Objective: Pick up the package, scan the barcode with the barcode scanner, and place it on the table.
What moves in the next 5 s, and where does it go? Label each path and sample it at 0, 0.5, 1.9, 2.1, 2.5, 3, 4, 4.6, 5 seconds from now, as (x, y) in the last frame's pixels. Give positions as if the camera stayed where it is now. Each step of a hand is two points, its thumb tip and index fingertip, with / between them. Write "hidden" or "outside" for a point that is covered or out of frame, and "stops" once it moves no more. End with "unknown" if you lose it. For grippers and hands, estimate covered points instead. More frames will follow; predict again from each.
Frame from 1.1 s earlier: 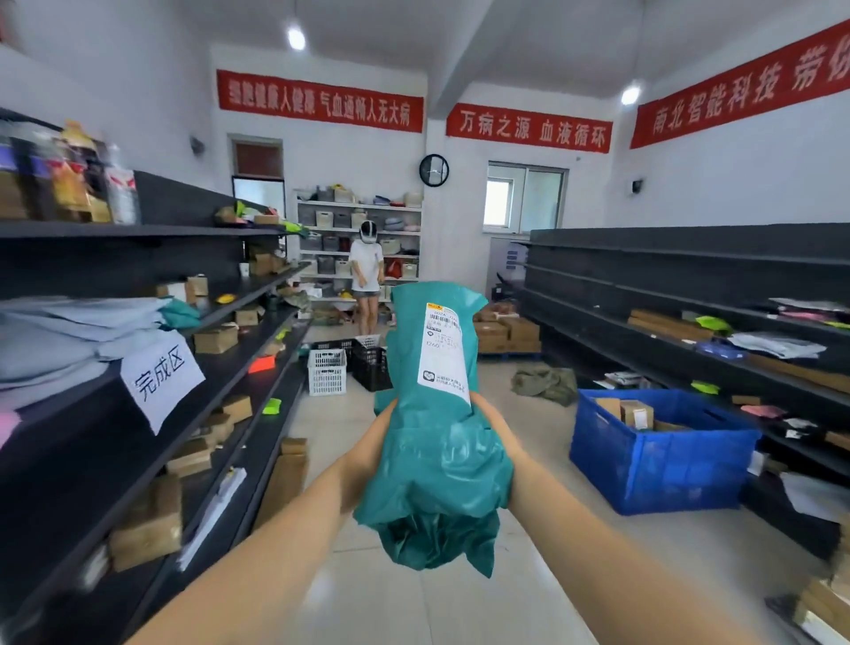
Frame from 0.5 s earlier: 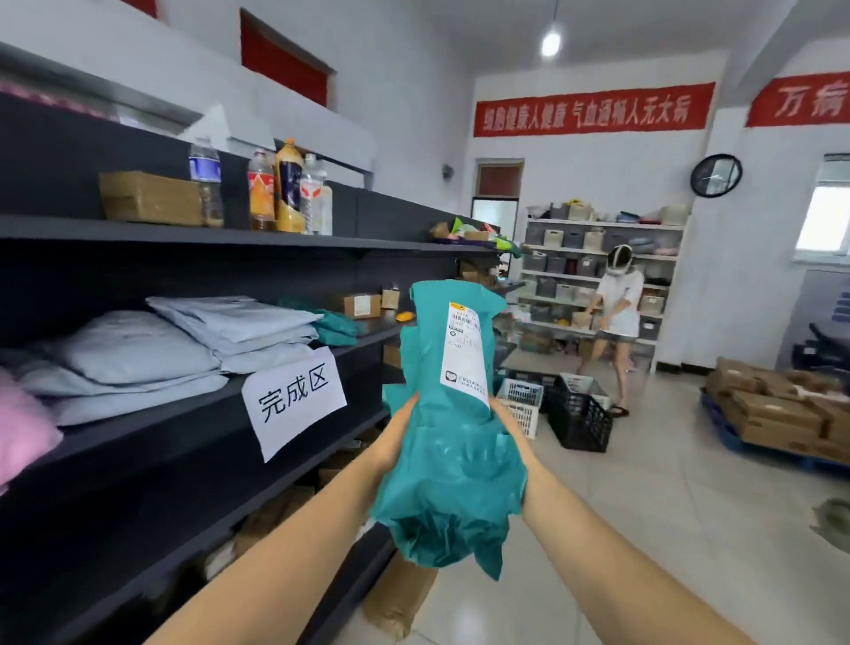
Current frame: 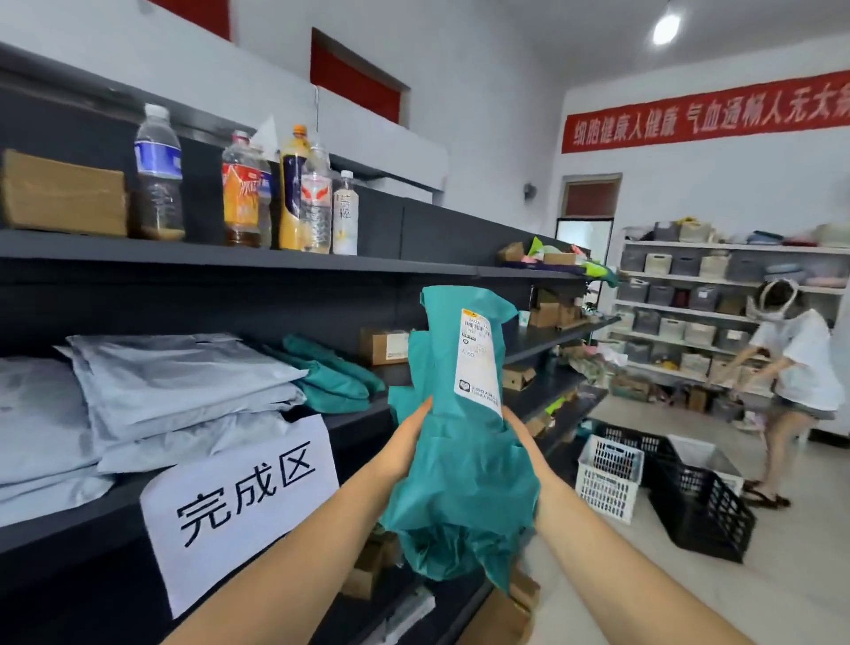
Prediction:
long teal mailer package: (462, 432) (443, 353) (376, 339) (385, 336) (380, 340) (367, 346) (327, 350) (333, 346) (326, 338)
small teal mailer with white label: (332, 364) (332, 364) (332, 366) (335, 364) (299, 358) (305, 360) (307, 352) (292, 355) (305, 348)
flat teal mailer package: (319, 391) (319, 391) (319, 391) (319, 391) (319, 391) (319, 391) (340, 397) (328, 399) (326, 390)
left hand: (442, 405)/(469, 420) (430, 340)/(445, 347) (327, 342)/(301, 338) (329, 353)/(312, 355) (293, 345)/(270, 345) (312, 354)/(288, 369) (357, 396)/(325, 356) (337, 398)/(314, 351) (343, 397)/(324, 354)
right hand: (479, 398)/(464, 418) (452, 336)/(448, 343) (388, 294)/(383, 303) (375, 301)/(368, 291) (366, 293)/(365, 299) (374, 315)/(372, 343) (341, 329)/(335, 351) (359, 320)/(348, 335) (379, 316)/(370, 325)

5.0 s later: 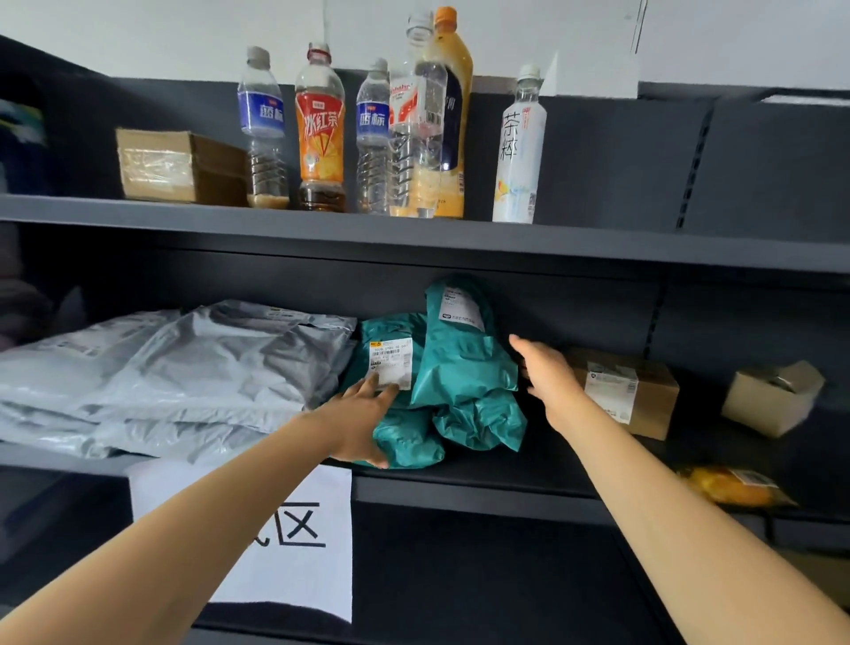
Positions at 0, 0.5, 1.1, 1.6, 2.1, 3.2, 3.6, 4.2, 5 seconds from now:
left hand: (387, 460)/(398, 380) (288, 527)/(309, 468) unknown
right hand: (509, 337)/(506, 349) (465, 497)/(470, 525) outside outside outside outside outside outside outside

